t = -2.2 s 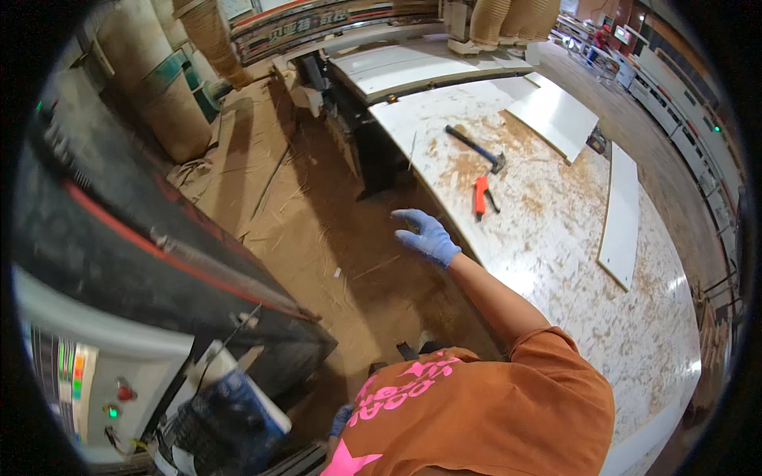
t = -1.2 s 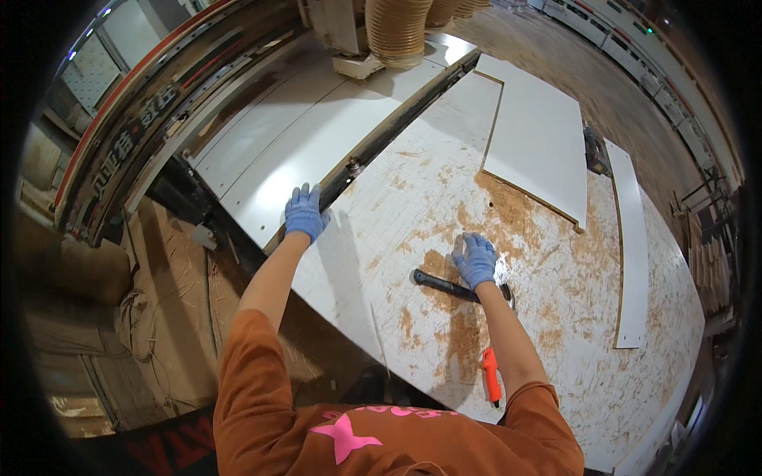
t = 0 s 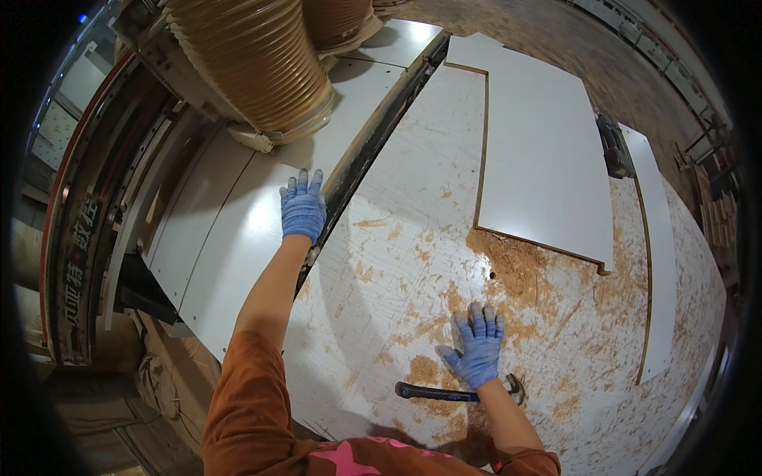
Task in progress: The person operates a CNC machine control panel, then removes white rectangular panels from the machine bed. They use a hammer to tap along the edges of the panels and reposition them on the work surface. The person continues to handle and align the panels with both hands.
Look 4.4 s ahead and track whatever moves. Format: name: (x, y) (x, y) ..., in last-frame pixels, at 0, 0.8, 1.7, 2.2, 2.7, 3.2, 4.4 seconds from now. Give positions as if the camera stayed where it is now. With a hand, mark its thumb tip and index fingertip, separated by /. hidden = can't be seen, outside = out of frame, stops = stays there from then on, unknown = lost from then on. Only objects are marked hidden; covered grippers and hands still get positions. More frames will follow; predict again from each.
left hand: (320, 197)/(317, 171) (321, 195)/(319, 171) (328, 205)/(320, 178) (252, 356)/(229, 341) (238, 349)/(222, 346) (234, 349)/(219, 344) (230, 353)/(220, 348)
right hand: (440, 349)/(458, 317) (442, 347)/(459, 317) (332, 163)/(360, 147) (340, 153)/(368, 142) (347, 145)/(374, 133) (346, 147)/(373, 134) (336, 157)/(366, 141)

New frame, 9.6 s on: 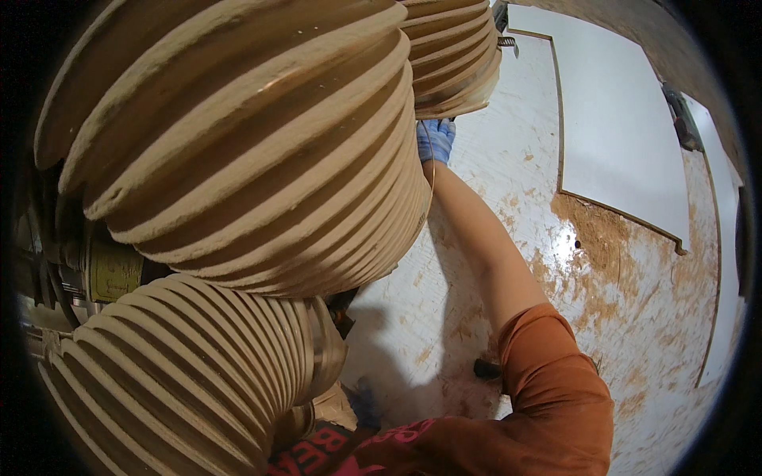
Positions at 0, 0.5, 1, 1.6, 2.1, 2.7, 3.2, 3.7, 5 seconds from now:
right hand: (406, 127)/(429, 109) (414, 128)/(424, 109) (417, 133)/(422, 113) (419, 131)/(421, 113) (416, 132)/(420, 114) (433, 166)/(431, 147) (481, 250)/(475, 237) (422, 352)/(415, 339) (340, 304)/(356, 271)

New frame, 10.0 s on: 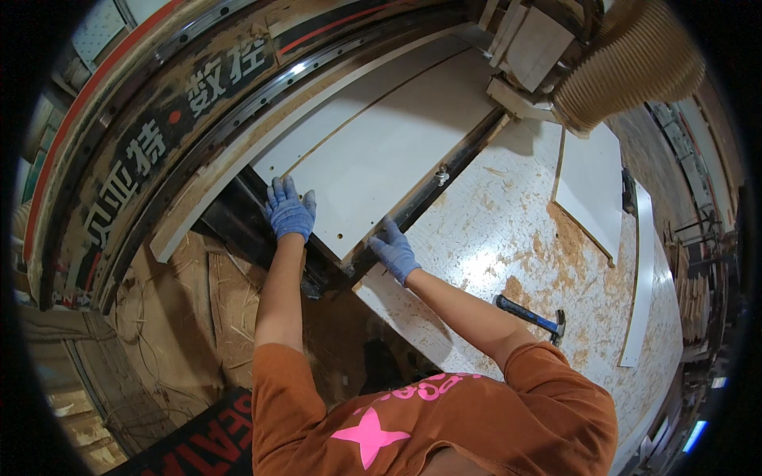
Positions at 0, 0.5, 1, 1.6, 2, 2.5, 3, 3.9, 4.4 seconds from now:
right hand: (369, 240)/(384, 216) (369, 240)/(383, 217) (370, 239)/(383, 216) (371, 239)/(385, 215) (370, 240)/(383, 217) (370, 239)/(383, 218) (369, 238)/(383, 216) (544, 260)/(556, 250) (566, 224)/(575, 214)

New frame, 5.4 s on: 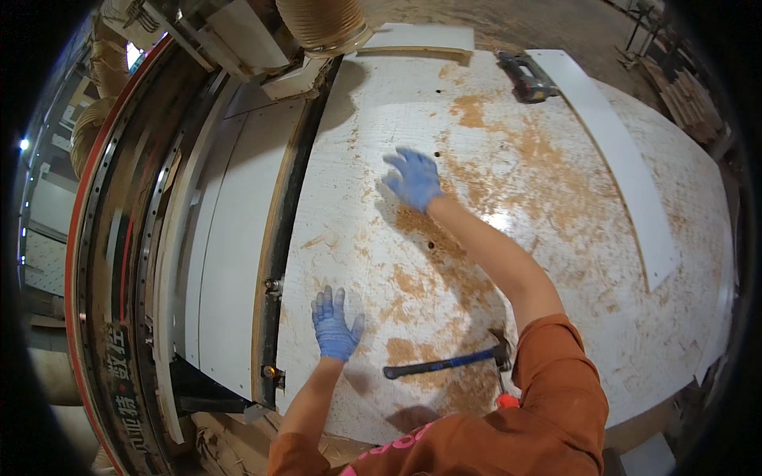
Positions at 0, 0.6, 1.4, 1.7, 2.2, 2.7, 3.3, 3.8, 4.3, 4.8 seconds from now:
claw hammer with blue and black handle: (452, 362) (452, 362) (448, 362) (459, 385) (426, 406) (422, 376) (420, 375) (371, 372) (362, 372) (354, 384)
red air blow gun: (507, 400) (507, 400) (531, 393) (546, 390) (537, 394) stops
long white L-shaped stepped offcut: hidden hidden hidden hidden hidden hidden (163, 288) (163, 288) (163, 258) (119, 272)
left hand: (360, 316)/(340, 291) (344, 341)/(333, 319) (420, 366)/(418, 350) (449, 402)/(438, 392) (420, 447)/(417, 428) (271, 427)/(256, 415) (261, 403)/(247, 390) (209, 359)/(195, 350) (191, 334)/(186, 323) (139, 321)/(129, 311)
right hand: (386, 179)/(388, 157) (541, 356)/(541, 351) (519, 373)/(521, 361) (520, 363)/(530, 350) (425, 385)/(426, 384) (416, 377)/(422, 372) (414, 371)/(419, 375) (372, 377)/(379, 375) (361, 383)/(376, 378) (333, 398)/(345, 396)

